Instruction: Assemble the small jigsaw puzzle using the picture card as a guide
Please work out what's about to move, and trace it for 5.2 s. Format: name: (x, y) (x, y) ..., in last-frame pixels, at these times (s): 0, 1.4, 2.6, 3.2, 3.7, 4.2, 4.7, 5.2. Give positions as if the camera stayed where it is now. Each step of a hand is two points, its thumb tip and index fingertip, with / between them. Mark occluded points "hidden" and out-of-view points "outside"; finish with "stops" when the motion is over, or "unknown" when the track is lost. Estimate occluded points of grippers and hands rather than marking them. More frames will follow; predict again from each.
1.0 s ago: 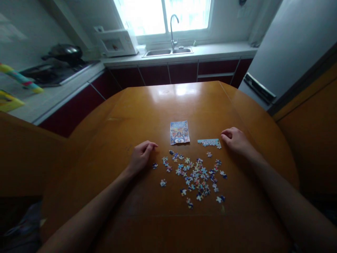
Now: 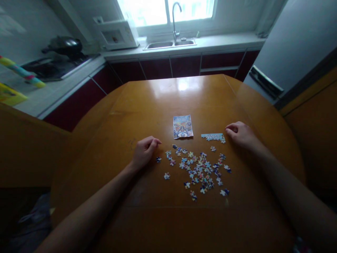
light blue jigsaw piece: hidden hidden hidden (192, 172) (192, 173) (201, 144) (203, 139) (204, 138)
left hand: (157, 139)/(161, 145) (159, 141)/(162, 146) (194, 181)/(197, 176) (188, 171)/(193, 170) (188, 172)/(192, 173) (199, 146)/(198, 146) (203, 139)/(202, 138) (203, 140)/(205, 141)

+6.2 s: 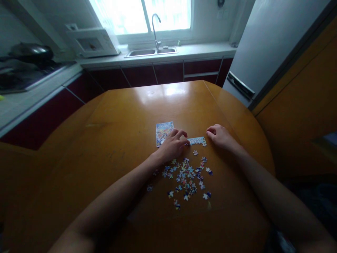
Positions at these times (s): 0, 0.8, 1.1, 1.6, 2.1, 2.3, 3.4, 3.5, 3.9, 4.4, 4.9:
left hand: (182, 145)/(189, 145) (145, 143)/(149, 143) (141, 143)/(145, 144) (143, 146)/(147, 147) (143, 145)/(146, 146) (143, 145)/(146, 146) (144, 147)/(148, 147) stops

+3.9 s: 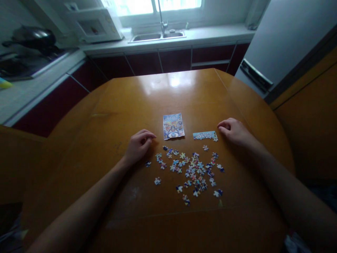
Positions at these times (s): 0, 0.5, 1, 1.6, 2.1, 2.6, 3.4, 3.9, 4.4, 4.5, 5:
right hand: (219, 127)/(217, 128) (219, 127)/(218, 128) (219, 127)/(218, 128) (219, 127)/(218, 127) (216, 126)/(214, 126) (212, 134)/(210, 134) (221, 129)/(217, 129) (222, 127)/(219, 124) (221, 128)/(219, 126) (218, 128)/(216, 127) (210, 133)/(207, 133)

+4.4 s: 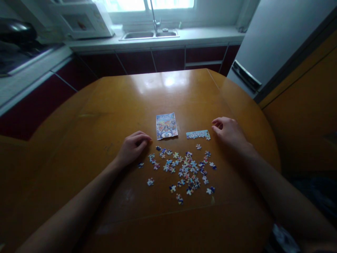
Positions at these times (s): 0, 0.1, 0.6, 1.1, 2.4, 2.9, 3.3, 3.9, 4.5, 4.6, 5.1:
pale blue and pink jigsaw piece: (150, 181) (150, 181) (150, 181) (150, 181) (151, 177) (152, 177) (152, 177) (155, 180) (179, 159) (194, 149) (204, 136)
left hand: (147, 140)/(151, 141) (147, 140)/(151, 141) (147, 141)/(151, 142) (148, 142)/(152, 143) (153, 178)/(157, 183) (149, 176)/(146, 176) (150, 182)/(149, 180) (152, 182)/(155, 180) (177, 163)/(176, 161) (192, 151)/(192, 149) (203, 140)/(202, 139)
right hand: (213, 127)/(211, 125) (210, 127)/(208, 126) (202, 132)/(199, 132) (210, 124)/(207, 121) (211, 121)/(208, 120) (213, 121)/(209, 119) (213, 121)/(210, 120) (213, 121)/(210, 120) (212, 121)/(208, 120) (212, 122)/(208, 121) (212, 119)/(208, 119)

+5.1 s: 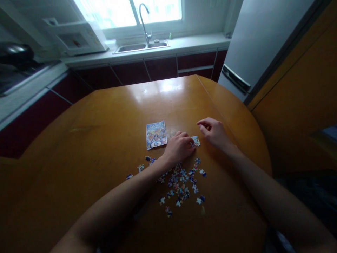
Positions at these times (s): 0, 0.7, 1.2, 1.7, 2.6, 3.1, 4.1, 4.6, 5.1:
pale blue and pink jigsaw piece: (194, 143) (189, 143) (177, 157) stops
blue patterned jigsaw piece: hidden hidden hidden hidden hidden hidden hidden (169, 173) (168, 152)
left hand: (194, 147)/(193, 146) (189, 145)/(189, 144) (174, 156)/(177, 156) (154, 138)/(156, 138) (145, 145)/(147, 147) (145, 145)/(146, 147) (151, 158)/(152, 160) (168, 171)/(173, 173) (167, 155)/(169, 156)

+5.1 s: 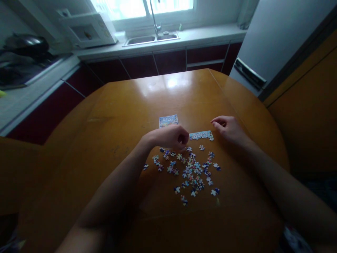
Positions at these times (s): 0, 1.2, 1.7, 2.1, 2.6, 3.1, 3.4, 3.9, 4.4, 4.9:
blue patterned jigsaw piece: (182, 143) (201, 132) (200, 134) (196, 139) stops
left hand: (182, 146)/(183, 147) (201, 133)/(201, 130) (199, 138)/(199, 135) (196, 140)/(197, 141) (195, 142)/(197, 143) (194, 140)/(195, 141) (193, 142)/(196, 142) (193, 141)/(196, 141) (190, 140)/(197, 142) (189, 141)/(200, 140)
right hand: (213, 123)/(210, 124) (202, 132)/(199, 131) (201, 134)/(201, 135) (204, 133)/(202, 135) (209, 126)/(207, 129) (207, 131)/(203, 132) (203, 140)/(198, 143) (203, 141)/(199, 145) (214, 121)/(209, 121) (216, 120)/(211, 121)

